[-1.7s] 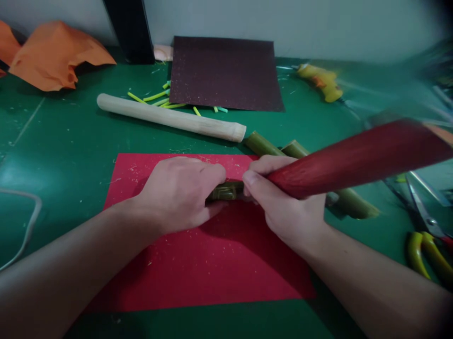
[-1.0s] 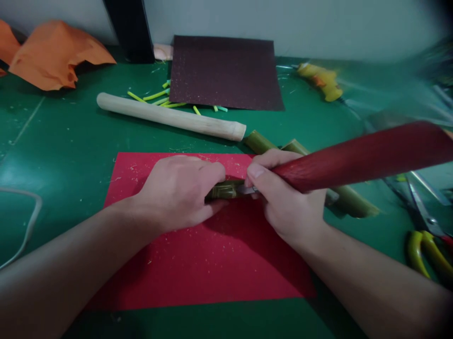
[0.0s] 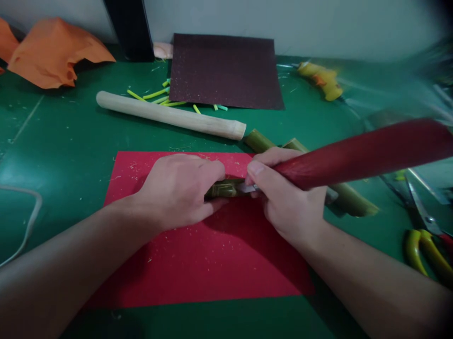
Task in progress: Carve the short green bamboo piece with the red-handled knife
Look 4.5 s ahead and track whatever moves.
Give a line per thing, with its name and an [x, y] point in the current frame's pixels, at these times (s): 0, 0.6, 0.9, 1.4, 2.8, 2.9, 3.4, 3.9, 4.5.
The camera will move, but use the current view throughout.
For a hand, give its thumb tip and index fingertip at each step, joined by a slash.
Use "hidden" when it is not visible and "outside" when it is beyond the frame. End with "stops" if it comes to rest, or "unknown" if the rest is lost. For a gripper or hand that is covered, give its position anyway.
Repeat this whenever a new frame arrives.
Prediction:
red-handled carving knife: [338, 160] [337, 166] [327, 169] [329, 170] [329, 165] [329, 164] [329, 158] [329, 155] [333, 156]
right hand: [247, 163]/[253, 182] [244, 167]/[252, 188] [237, 173]/[250, 195] [238, 175]/[250, 199] [239, 172]/[248, 194] [239, 169]/[247, 189] [241, 163]/[244, 180] [245, 161]/[247, 177] [244, 163]/[250, 180]

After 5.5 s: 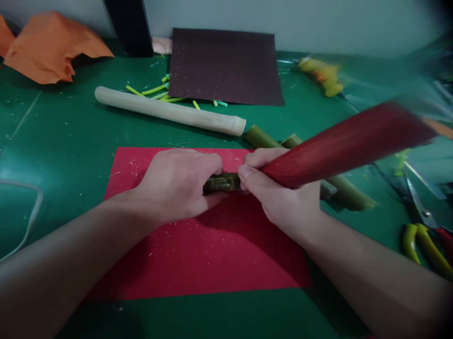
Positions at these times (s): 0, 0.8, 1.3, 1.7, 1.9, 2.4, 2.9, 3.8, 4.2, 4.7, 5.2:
red-handled carving knife: [326, 153] [322, 155] [334, 151] [319, 159] [336, 157] [323, 159] [337, 153] [335, 145] [326, 150] [342, 152] [322, 163]
right hand: [238, 167]/[251, 189] [235, 167]/[245, 190] [243, 156]/[249, 173] [232, 169]/[245, 190] [240, 152]/[247, 171] [235, 169]/[246, 191] [242, 152]/[250, 171] [244, 149]/[250, 166] [240, 163]/[250, 184] [241, 152]/[249, 172] [234, 170]/[246, 193]

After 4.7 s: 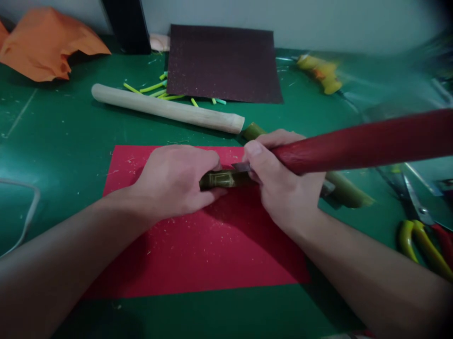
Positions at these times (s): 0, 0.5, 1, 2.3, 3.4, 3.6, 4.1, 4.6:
red-handled carving knife: [341, 148] [321, 159] [329, 153] [323, 153] [339, 149] [337, 153] [338, 169] [312, 157]
short green bamboo piece with carved marks: [222, 179] [221, 180] [222, 179] [222, 179] [222, 179] [220, 177] [225, 180] [234, 186]
left hand: [221, 184]/[209, 179] [220, 183]/[206, 180] [222, 184]/[209, 178] [222, 182]/[208, 178] [221, 184]/[208, 179] [230, 182]/[213, 180] [269, 212]/[270, 168] [242, 197]/[246, 181]
right hand: [240, 149]/[247, 169] [232, 167]/[244, 190] [239, 157]/[247, 180] [234, 162]/[244, 183] [243, 145]/[248, 162] [240, 146]/[246, 169] [251, 183]/[237, 184] [275, 185]/[221, 186]

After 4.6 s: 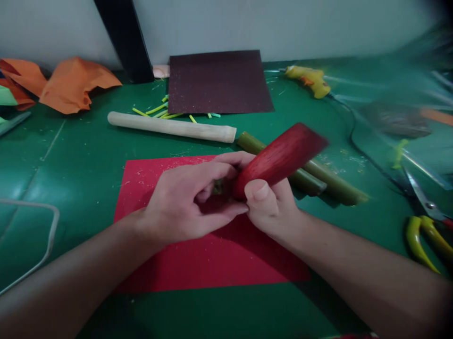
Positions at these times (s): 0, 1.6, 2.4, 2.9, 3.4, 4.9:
red-handled carving knife: [273, 162] hidden [178, 155] [160, 150] [173, 147] [187, 145]
short green bamboo piece with carved marks: [218, 188] [205, 184] [214, 206] [208, 203] [209, 205] [208, 209]
right hand: [245, 185]/[210, 190] [219, 192]/[219, 182] [201, 214]/[201, 197] [199, 216]/[201, 198] [201, 213]/[204, 199] [199, 220]/[201, 201]

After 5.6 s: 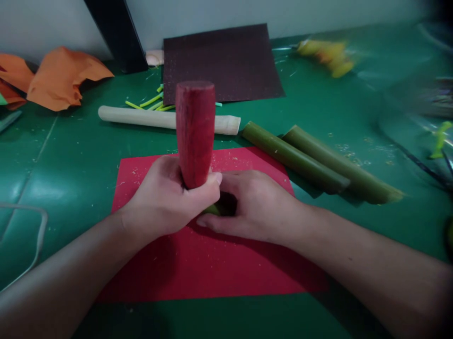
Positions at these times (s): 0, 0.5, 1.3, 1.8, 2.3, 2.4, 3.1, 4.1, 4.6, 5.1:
red-handled carving knife: [195, 143] [193, 140] [183, 135] [187, 136] [165, 133] [168, 133] [167, 140] [162, 136] [160, 129] [164, 128]
short green bamboo piece with carved marks: [212, 209] [213, 209] [213, 206] [213, 205] [212, 202] [212, 202] [217, 199] [209, 202] [209, 197] [209, 198]
left hand: [215, 179]/[192, 196] [216, 176]/[197, 194] [215, 173]/[200, 193] [215, 175]/[198, 193] [215, 169]/[200, 195] [215, 169]/[198, 195] [214, 178]/[196, 200] [214, 176]/[192, 198] stops
right hand: [200, 217]/[205, 206] [200, 218]/[206, 206] [201, 214]/[208, 203] [200, 213]/[206, 202] [201, 211]/[205, 194] [201, 210]/[206, 196] [198, 210]/[201, 199] [197, 211]/[203, 200] [199, 207]/[208, 198] [198, 207]/[206, 198]

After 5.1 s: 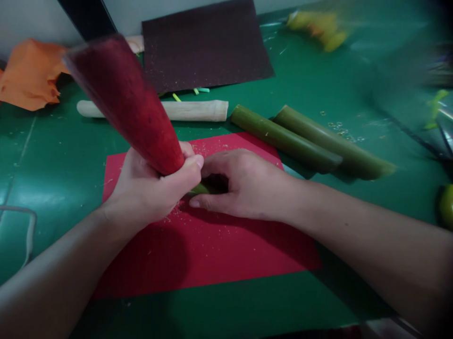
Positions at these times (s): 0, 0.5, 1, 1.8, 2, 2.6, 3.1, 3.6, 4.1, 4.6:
red-handled carving knife: [140, 115] [134, 117] [132, 113] [137, 104] [143, 118] [136, 135] [126, 148] [126, 142] [135, 131] [113, 145]
short green bamboo piece with carved marks: [200, 188] [199, 186] [199, 189] [192, 198] [193, 198] [194, 200] [195, 203] [194, 202] [199, 195] [194, 200]
left hand: [201, 162]/[185, 183] [196, 155]/[186, 179] [201, 150]/[190, 175] [196, 134]/[188, 171] [201, 145]/[190, 171] [200, 166]/[200, 182] [202, 168]/[202, 184] [205, 164]/[193, 185] [196, 172]/[182, 197] [203, 162]/[197, 179]
right hand: [190, 198]/[198, 188] [191, 196]/[200, 186] [193, 200]/[196, 184] [213, 193]/[198, 180] [213, 194]/[197, 181] [212, 191]/[206, 184] [213, 192]/[203, 185] [194, 206]/[195, 183] stops

